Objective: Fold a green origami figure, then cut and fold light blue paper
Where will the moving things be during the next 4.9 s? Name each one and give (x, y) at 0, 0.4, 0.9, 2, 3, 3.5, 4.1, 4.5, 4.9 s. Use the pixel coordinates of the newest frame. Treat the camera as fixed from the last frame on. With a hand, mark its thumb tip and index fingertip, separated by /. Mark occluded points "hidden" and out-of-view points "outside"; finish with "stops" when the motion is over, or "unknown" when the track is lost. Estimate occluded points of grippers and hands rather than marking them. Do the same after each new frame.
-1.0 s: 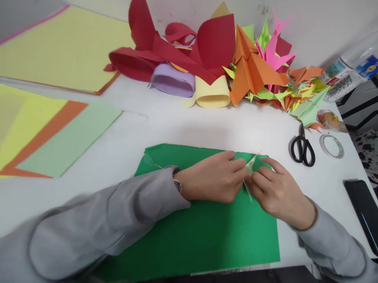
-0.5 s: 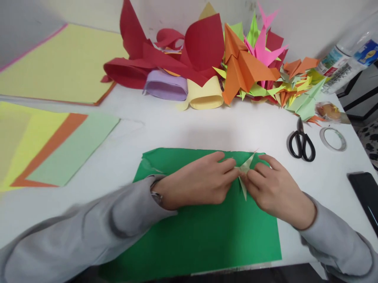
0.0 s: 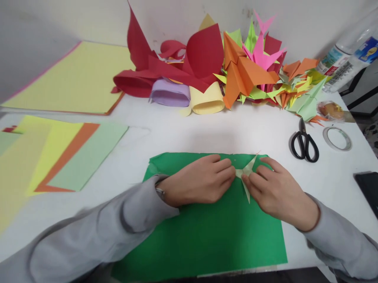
left hand: (233, 180)/(225, 180) (233, 180)/(223, 183) (230, 181)/(220, 184) (228, 178)/(224, 177) (223, 176)/(219, 177) (216, 175)/(216, 176) (226, 179)/(233, 174) (230, 185)/(233, 176) (240, 198)/(239, 178)

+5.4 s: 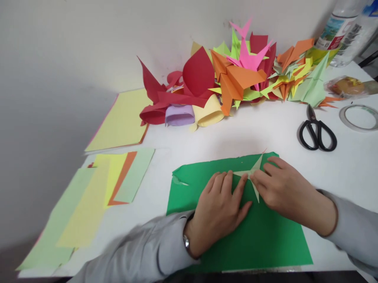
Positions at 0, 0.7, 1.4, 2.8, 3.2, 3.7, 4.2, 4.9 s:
light green origami figure: (252, 174) (253, 173) (252, 173) (250, 159) (252, 159) stops
left hand: (250, 201)/(246, 175) (250, 202)/(246, 175) (247, 199)/(242, 175) (254, 183)/(252, 165) (255, 185)/(253, 165) (255, 186)/(253, 165) (256, 186)/(250, 179) (255, 182)/(255, 176)
right hand: (258, 181)/(256, 183) (257, 182)/(257, 185) (261, 179)/(258, 181) (256, 166)/(252, 164) (259, 166)/(254, 165) (264, 163)/(257, 163) (270, 159)/(258, 156) (269, 159)/(260, 144)

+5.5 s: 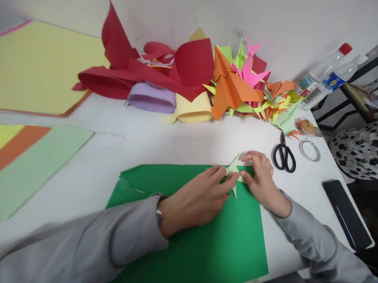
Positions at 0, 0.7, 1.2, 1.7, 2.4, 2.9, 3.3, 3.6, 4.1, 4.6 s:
light green origami figure: (234, 169) (233, 171) (233, 171) (232, 170) (233, 171) (233, 173) (235, 173) (245, 163) (248, 145) (244, 149)
left hand: (225, 198)/(220, 197) (227, 199)/(220, 196) (226, 201)/(239, 185) (222, 201)/(238, 183) (219, 182)/(230, 181) (233, 180)/(232, 169) (234, 181)/(237, 167) (241, 167)/(231, 144) (254, 143)/(239, 146) (249, 135)/(233, 145)
right hand: (245, 171)/(241, 162) (248, 177)/(239, 179) (243, 178)/(237, 178) (247, 174)/(236, 176) (239, 180)/(236, 182) (249, 178)/(237, 179) (237, 177)/(239, 173) (245, 169)/(250, 174) (243, 145)/(250, 160) (237, 148)/(241, 158)

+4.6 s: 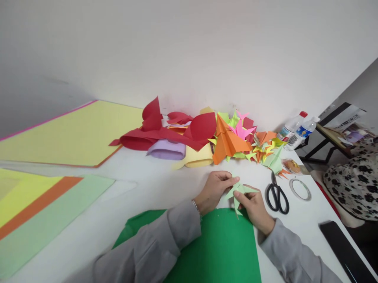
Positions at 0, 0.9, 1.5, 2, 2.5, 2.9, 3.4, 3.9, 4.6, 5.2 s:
left hand: (242, 178)/(230, 187) (234, 169)/(232, 177) (234, 169)/(231, 175) (235, 173)/(232, 176) (234, 170)/(232, 175) (244, 187)/(237, 188) (243, 185)/(238, 184) (243, 183)/(239, 178) (242, 180)/(236, 182) (235, 172)/(233, 175)
right hand: (233, 191)/(237, 199) (231, 194)/(236, 203) (232, 193)/(237, 202) (232, 192)/(237, 201) (232, 193)/(236, 201) (233, 193)/(234, 198) (239, 188)/(245, 198) (238, 189)/(244, 199) (238, 187)/(246, 195) (238, 188)/(245, 194)

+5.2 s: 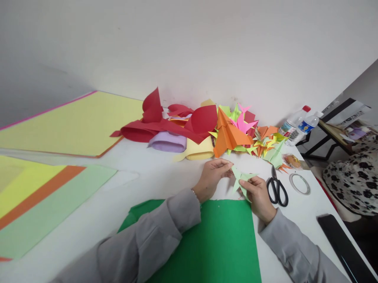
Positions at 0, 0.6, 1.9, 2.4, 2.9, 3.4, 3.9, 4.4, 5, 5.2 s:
light green origami figure: (240, 178) (240, 177) (243, 178) (243, 179) (245, 177) (248, 174) (248, 173) (230, 206) (232, 211) (232, 211)
left hand: (235, 164)/(233, 168) (234, 162)/(233, 168) (244, 188)/(239, 180) (245, 186)/(237, 180) (245, 186)/(239, 178) (243, 181)/(239, 181) (236, 166)/(233, 168) (222, 201)/(232, 203) (224, 219)/(226, 219) (225, 219)/(226, 221)
right hand: (239, 180)/(245, 187) (239, 180)/(245, 187) (242, 181)/(244, 184) (242, 180)/(248, 188) (243, 179)/(248, 186) (246, 175)/(249, 183) (249, 176)/(252, 177) (239, 212)/(234, 212) (248, 210)/(237, 206) (245, 213)/(236, 214)

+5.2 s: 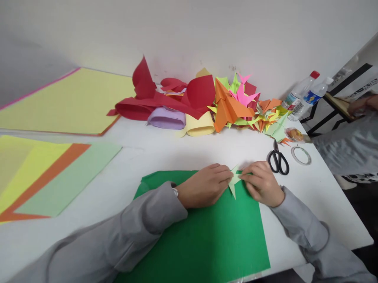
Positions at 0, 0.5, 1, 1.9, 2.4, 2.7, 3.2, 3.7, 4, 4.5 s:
left hand: (229, 184)/(230, 187) (235, 180)/(234, 181) (235, 180)/(233, 184) (237, 194)/(228, 192) (234, 201)/(234, 187) (231, 212)/(233, 194) (227, 213)/(234, 198) (230, 192)/(231, 192) (228, 186)/(232, 188) (230, 177)/(235, 175)
right hand: (247, 180)/(239, 180) (244, 175)/(239, 177) (240, 178)/(240, 179) (242, 181)/(241, 185) (240, 185)/(235, 186) (239, 184)/(235, 184) (239, 184)/(235, 186) (242, 182)/(236, 183) (236, 183)/(235, 185) (236, 181)/(235, 181)

